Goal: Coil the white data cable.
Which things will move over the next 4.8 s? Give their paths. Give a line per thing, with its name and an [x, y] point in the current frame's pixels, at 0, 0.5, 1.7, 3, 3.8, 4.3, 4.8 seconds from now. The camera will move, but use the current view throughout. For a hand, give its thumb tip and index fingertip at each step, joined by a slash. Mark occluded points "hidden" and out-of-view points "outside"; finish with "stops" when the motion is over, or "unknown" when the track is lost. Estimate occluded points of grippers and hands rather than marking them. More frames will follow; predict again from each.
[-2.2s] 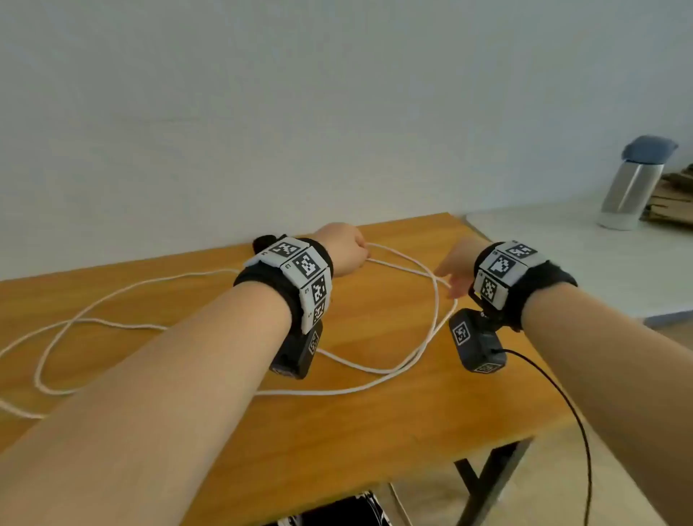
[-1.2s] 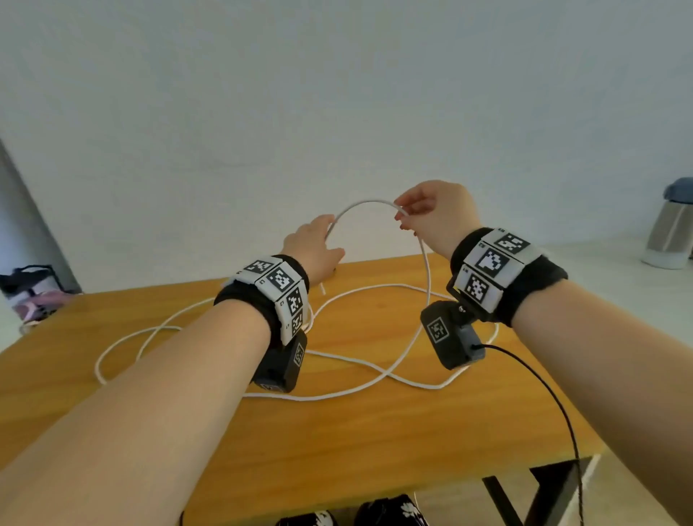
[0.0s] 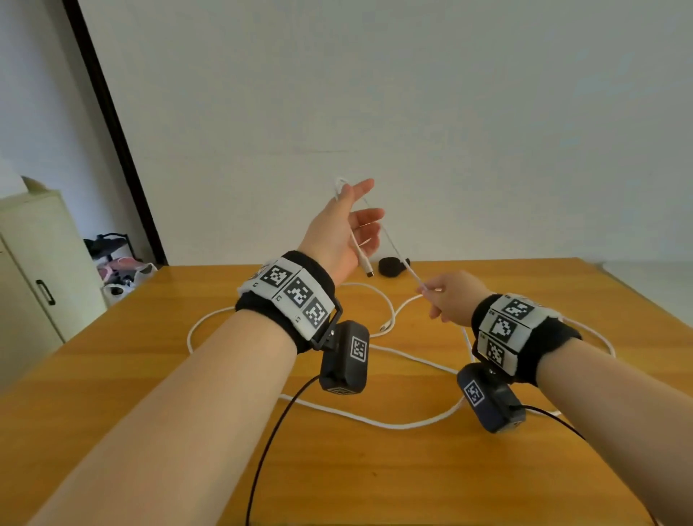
white data cable: [403, 355] [397, 352] [389, 350] [402, 306] [400, 366] [396, 348] [411, 352]
left hand: [351, 186]/[375, 186] [384, 203]/[396, 194] [393, 239]/[407, 275] [362, 180]/[376, 192] [360, 168]/[387, 176] [393, 201]/[406, 187] [392, 234]/[400, 225]
right hand: [421, 287]/[417, 292] [398, 287]/[383, 283] [416, 214]/[419, 227] [403, 259]/[398, 268] [394, 324]/[368, 291] [401, 293]/[370, 283] [396, 284]/[409, 266]

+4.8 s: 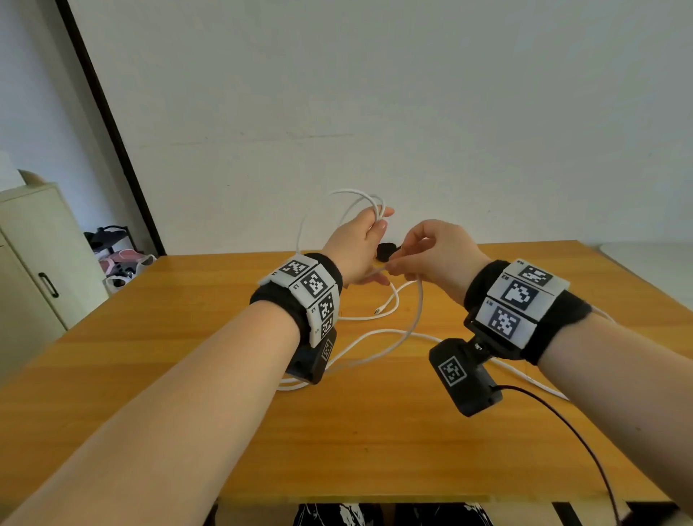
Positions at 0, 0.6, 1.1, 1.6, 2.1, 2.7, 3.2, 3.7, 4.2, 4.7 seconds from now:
white data cable: [403, 333] [385, 316] [408, 298] [400, 287] [408, 277] [394, 268] [392, 271] [356, 293] [386, 314] [359, 313]
left hand: [383, 217]/[392, 208] [355, 214]/[373, 222] [391, 210]/[390, 236] [359, 182]/[363, 207] [363, 191]/[377, 211] [300, 179]/[318, 191] [287, 175]/[305, 189] [311, 168]/[327, 188] [379, 211]/[374, 236] [349, 204]/[350, 228]
right hand: [387, 266]/[400, 249] [401, 251]/[388, 255] [407, 219]/[391, 224] [409, 212]/[408, 232] [422, 211]/[409, 218] [370, 309]/[370, 309] [410, 261]/[402, 256] [388, 294]/[370, 284] [378, 280]/[371, 266] [361, 301]/[358, 288]

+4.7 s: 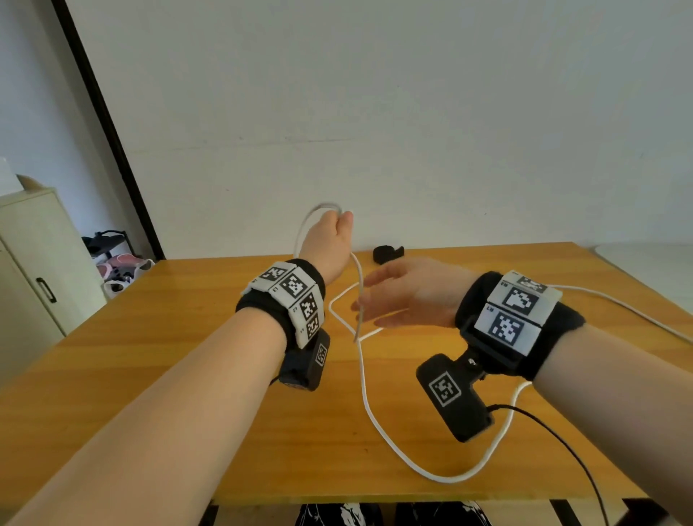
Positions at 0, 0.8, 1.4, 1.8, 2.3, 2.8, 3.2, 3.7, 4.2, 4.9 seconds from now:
white data cable: [358, 314] [387, 278] [379, 257] [370, 232] [354, 238] [352, 251] [389, 238] [389, 242] [386, 251] [393, 245]
left hand: [347, 208]/[349, 231] [368, 210]/[362, 242] [311, 156]/[323, 185] [285, 148]/[305, 171] [305, 138]/[331, 164] [345, 167]/[361, 184] [343, 164]/[351, 190] [339, 154]/[341, 191] [306, 165]/[322, 193] [329, 173]/[342, 188]
right hand: [360, 303]/[357, 290] [396, 217]/[395, 216] [381, 278]/[383, 280] [385, 270]/[387, 278] [381, 278]/[370, 270] [383, 269]/[376, 268] [401, 220]/[395, 205] [382, 209]/[374, 220] [398, 210]/[378, 208] [409, 202]/[388, 215]

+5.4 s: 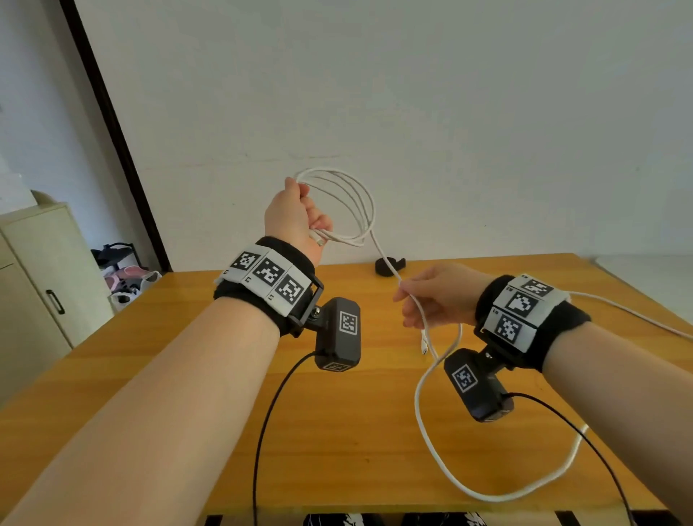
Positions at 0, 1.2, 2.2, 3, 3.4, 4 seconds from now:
white data cable: [363, 233] [387, 276] [408, 273] [401, 262] [398, 244] [378, 228]
left hand: [290, 180]/[309, 192] [381, 229]/[370, 239] [370, 203]/[372, 238] [368, 216]/[373, 235] [348, 200]/[358, 216] [317, 186]/[330, 201]
right hand: [400, 284]/[394, 303] [389, 303]/[389, 283] [413, 211]/[391, 233] [417, 232]/[407, 251] [406, 282]/[400, 278] [407, 308]/[411, 307]

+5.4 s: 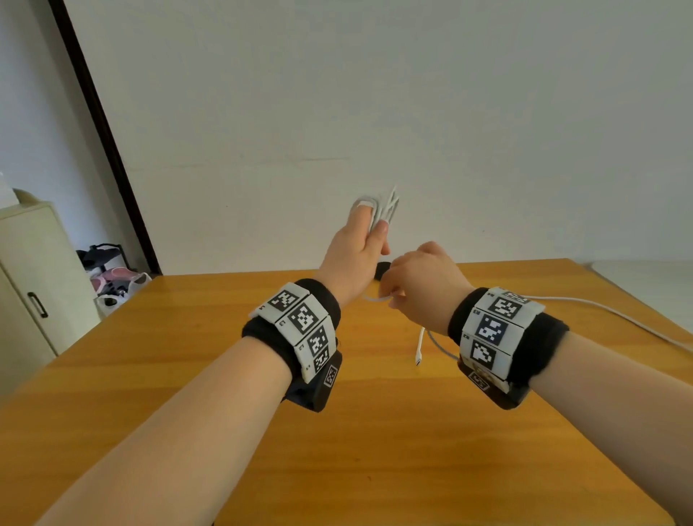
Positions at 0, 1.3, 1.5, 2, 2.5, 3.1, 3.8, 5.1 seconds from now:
white data cable: [381, 222] [406, 280] [406, 268] [405, 262] [417, 255] [414, 260] [369, 235] [376, 211]
left hand: [382, 220]/[381, 230] [374, 223]/[373, 252] [365, 210]/[370, 240] [366, 207]/[373, 238] [373, 218]/[392, 229] [372, 210]/[391, 238] [309, 200]/[335, 221] [389, 221]/[385, 236]
right hand: [383, 294]/[375, 294] [455, 239]/[445, 235] [433, 260]/[420, 260] [404, 266]/[401, 271] [436, 218]/[441, 225] [454, 217]/[429, 229] [426, 249]/[428, 243] [384, 283]/[382, 289]

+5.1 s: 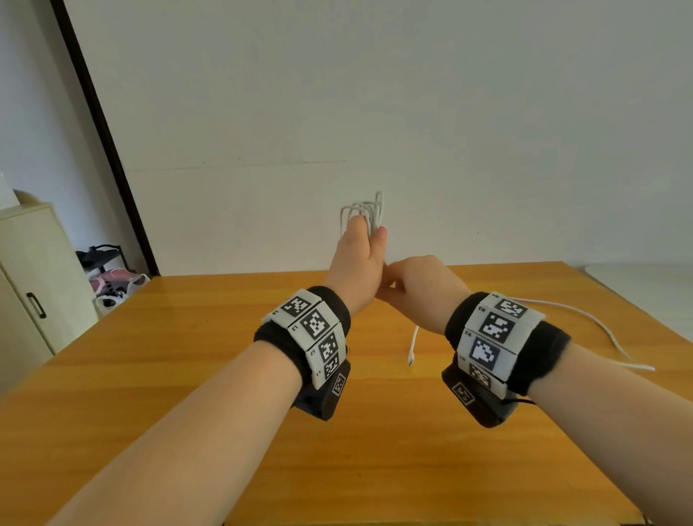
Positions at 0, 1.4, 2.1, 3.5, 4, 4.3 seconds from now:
white data cable: [368, 214] [409, 288] [410, 287] [389, 234] [396, 244] [378, 228]
left hand: [380, 224]/[377, 238] [400, 238]/[400, 263] [410, 245]/[397, 272] [356, 193]/[362, 213] [375, 205]/[376, 225] [339, 187]/[346, 210]
right hand: [376, 284]/[375, 290] [415, 220]/[409, 248] [425, 214]/[423, 238] [434, 245]/[420, 261] [434, 246]/[430, 269] [410, 284]/[405, 297]

